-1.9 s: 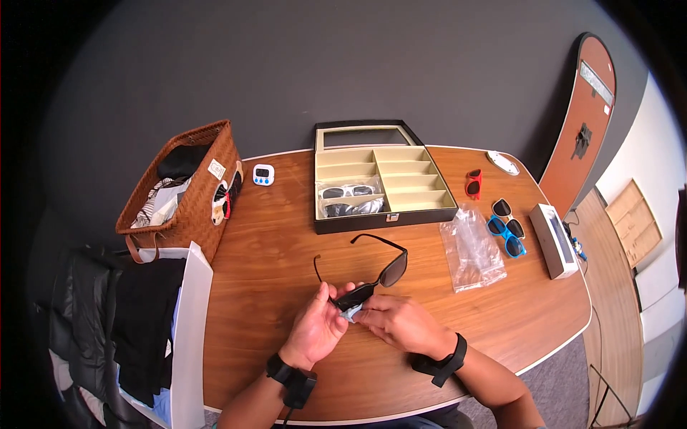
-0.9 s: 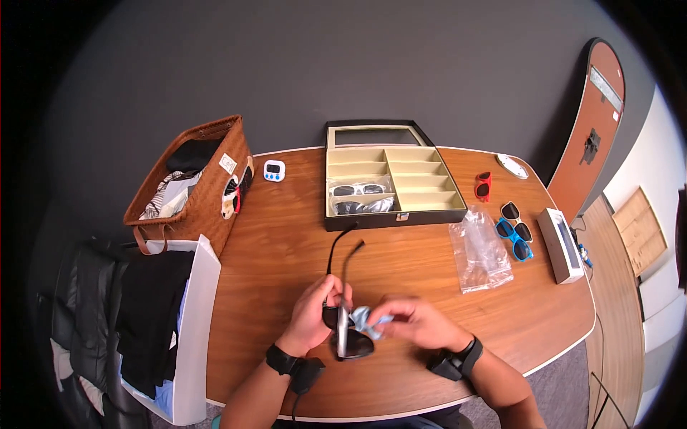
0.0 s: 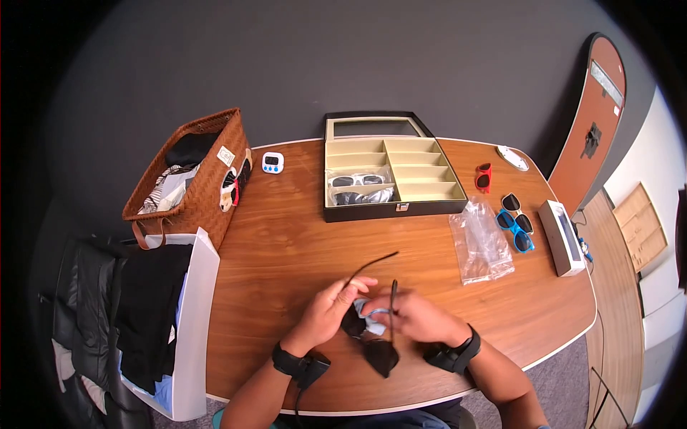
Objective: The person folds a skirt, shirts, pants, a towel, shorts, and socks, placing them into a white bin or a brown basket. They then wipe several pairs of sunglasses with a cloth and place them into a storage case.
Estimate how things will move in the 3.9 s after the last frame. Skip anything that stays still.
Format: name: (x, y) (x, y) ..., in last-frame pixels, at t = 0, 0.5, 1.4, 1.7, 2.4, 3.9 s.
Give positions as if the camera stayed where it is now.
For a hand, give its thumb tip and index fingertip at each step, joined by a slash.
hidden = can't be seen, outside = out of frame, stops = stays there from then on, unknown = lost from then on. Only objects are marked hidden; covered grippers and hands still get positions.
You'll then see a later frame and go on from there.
black sunglasses: (365, 339) (353, 320) (360, 301) (366, 296) (410, 296) (411, 313)
light blue cleaning cloth: (372, 315) (387, 272) (389, 238) stops
clear plastic sleeve: (480, 247) (480, 247) (480, 247) (480, 247) (480, 247) (363, 295)
left hand: (353, 286)/(366, 292) (328, 267)/(342, 274) (333, 272)/(338, 260) (364, 302)/(343, 260) (364, 306)/(364, 288) (333, 290)/(335, 288)
right hand: (375, 324)/(364, 318) (394, 290)/(389, 275) (386, 313)/(369, 288) (392, 306)/(377, 289) (426, 307)/(424, 292) (393, 305)/(397, 299)

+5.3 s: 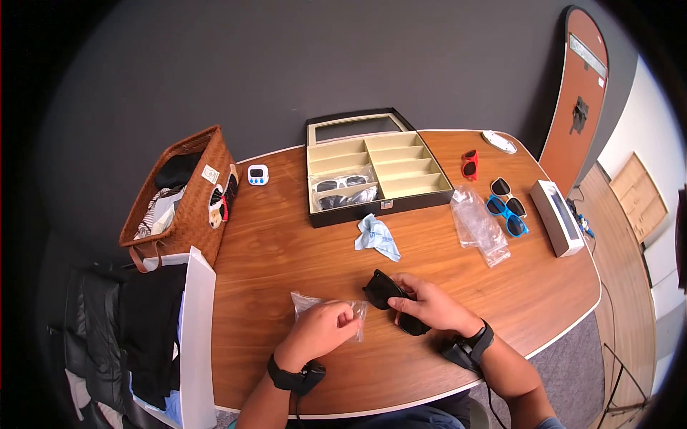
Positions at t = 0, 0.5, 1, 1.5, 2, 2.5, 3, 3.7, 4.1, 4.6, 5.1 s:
black sunglasses: (395, 302) (393, 305) (386, 309) (386, 311) (386, 311) (386, 311) (381, 309) (389, 299) (379, 317) (379, 318) (383, 312)
clear plastic sleeve: (325, 311) (320, 308) (342, 303) (341, 296) (343, 301) (346, 301) (341, 304) (344, 284) (335, 280) (322, 272) (340, 275)
left hand: (355, 322)/(347, 324) (350, 325)/(342, 324) (371, 323)/(369, 320) (379, 327)/(368, 321) (371, 321)/(371, 317) (368, 321)/(367, 321) (369, 325)/(367, 323) (355, 307)/(352, 306) (347, 300)/(349, 296) (349, 297)/(349, 295) (360, 313)/(359, 309)
right hand: (391, 302)/(384, 286) (392, 311)/(382, 282) (378, 316)/(373, 314) (374, 316)/(375, 319) (377, 314)/(375, 315) (379, 315)/(377, 318) (378, 324)/(377, 323) (389, 309)/(384, 298) (382, 331)/(366, 318) (385, 330)/(377, 293) (380, 321)/(380, 281)

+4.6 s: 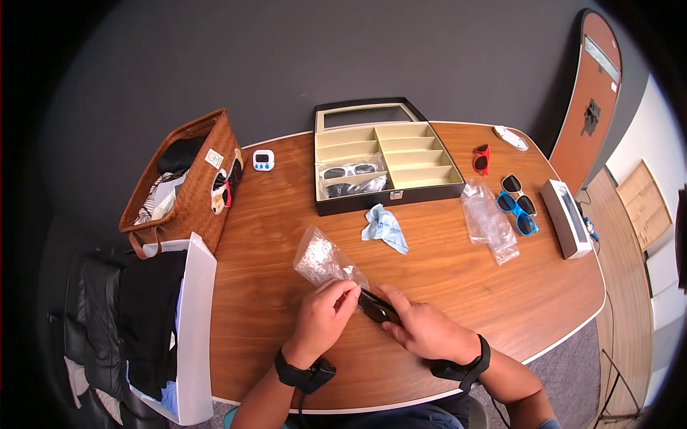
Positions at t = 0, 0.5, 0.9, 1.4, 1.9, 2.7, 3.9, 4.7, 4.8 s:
black sunglasses: (384, 312) (388, 307) (379, 304) (369, 283) (367, 290) (375, 313) (419, 180) stops
cream-framed sunglasses: (518, 194) (518, 194) (518, 194) (518, 194) (518, 194) (518, 194) (518, 194) (457, 222) (403, 289)
clear plastic sleeve: (327, 263) (346, 266) (337, 258) (342, 273) (353, 282) (358, 307) (419, 180) stops
left hand: (355, 290)/(354, 288) (366, 307)/(365, 303) (358, 296)/(356, 294) (360, 300)/(359, 299) (351, 294)/(355, 297) (367, 324)/(368, 322) (370, 311)/(370, 311) (351, 290)/(366, 295) (345, 285)/(368, 292)
right hand: (391, 326)/(384, 287) (386, 316)/(387, 275) (405, 347)/(381, 274) (401, 301)/(397, 256) (391, 309)/(390, 275) (373, 336)/(374, 279) (441, 170)/(436, 164) (466, 239)/(465, 236) (424, 296)/(420, 286)

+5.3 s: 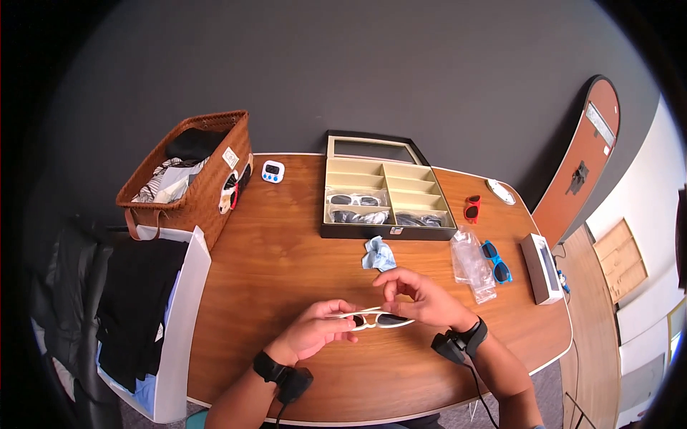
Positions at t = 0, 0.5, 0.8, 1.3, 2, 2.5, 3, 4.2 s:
light blue cleaning cloth: (378, 254) (378, 254) (378, 254) (373, 262) (361, 279) (340, 302) (385, 299) (374, 256)
cream-framed sunglasses: (372, 319) (361, 304) (358, 298) (334, 271) (343, 312) (344, 289) (353, 338) (347, 307)
left hand: (351, 320)/(355, 316) (343, 299)/(343, 287) (326, 287)/(340, 287) (314, 282)/(337, 286) (349, 311)/(354, 319) (346, 313)/(347, 322) (333, 300)/(341, 297) (320, 287)/(329, 281)
right hand: (385, 311)/(375, 290) (379, 300)/(375, 273) (390, 264)/(388, 246) (382, 271)/(380, 254) (375, 302)/(368, 289) (354, 324)/(344, 310) (383, 302)/(373, 295) (390, 323)/(395, 277)

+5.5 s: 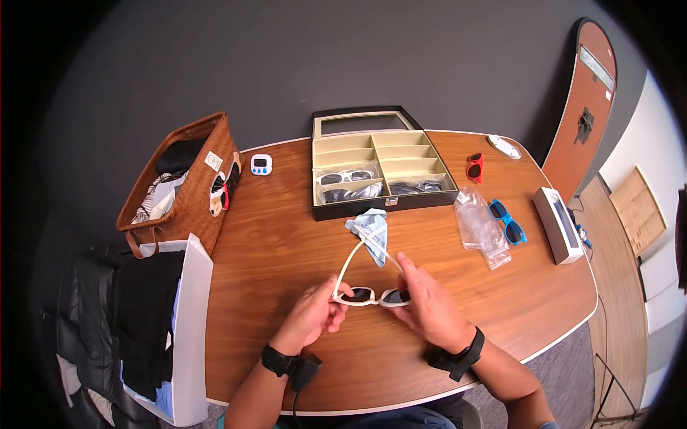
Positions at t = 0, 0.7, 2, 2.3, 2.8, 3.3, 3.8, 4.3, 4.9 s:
cream-framed sunglasses: (376, 297) (379, 308) (509, 234) (410, 266) (378, 291) (367, 295) (380, 284) (371, 303) (379, 311)
clear plastic sleeve: (476, 223) (476, 223) (471, 227) (369, 279) (353, 293) (355, 285) (346, 266) (339, 247) (326, 252)
left hand: (335, 277)/(348, 294) (356, 294)/(363, 299) (338, 283)/(353, 288) (285, 263)/(295, 266) (346, 302)/(343, 307) (347, 302)/(345, 302) (333, 287)/(326, 295) (335, 287)/(331, 294) (342, 295)/(336, 298)
right hand: (392, 308)/(398, 253) (383, 308)/(382, 299) (490, 243)/(492, 229) (395, 268)/(396, 267) (360, 300)/(353, 289) (347, 317)/(344, 307) (368, 295)/(369, 283) (366, 320)/(376, 304) (364, 325)/(370, 317)

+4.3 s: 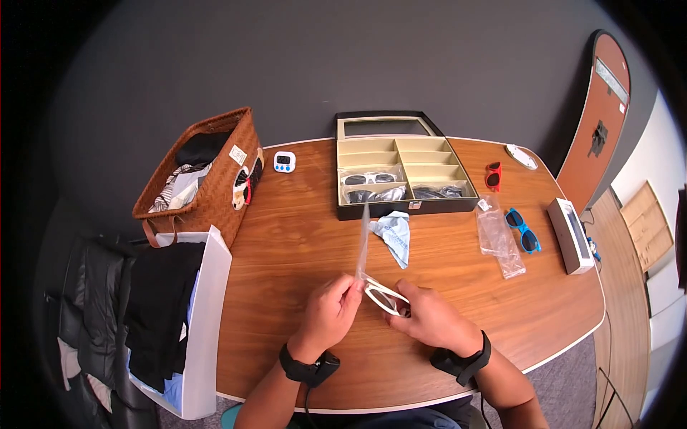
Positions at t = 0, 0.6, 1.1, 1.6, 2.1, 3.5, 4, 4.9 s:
cream-framed sunglasses: (394, 302) (402, 310) (393, 298) (395, 308) (389, 292) (367, 291) (357, 283) (429, 160)
clear plastic sleeve: (364, 247) (352, 250) (364, 239) (356, 254) (354, 259) (356, 282) (349, 278) (424, 159)
left hand: (361, 285)/(356, 292) (367, 293)/(361, 296) (374, 298)/(370, 296) (369, 298)/(364, 299) (365, 293)/(361, 299) (361, 296)/(357, 307) (345, 287)/(345, 300) (382, 306)/(381, 312)
right hand: (389, 319)/(399, 304) (387, 323)/(393, 316) (382, 315)/(389, 299) (389, 316)/(383, 285) (389, 312)/(391, 269) (380, 311)/(383, 296) (375, 321)/(391, 265) (461, 155)/(460, 148)

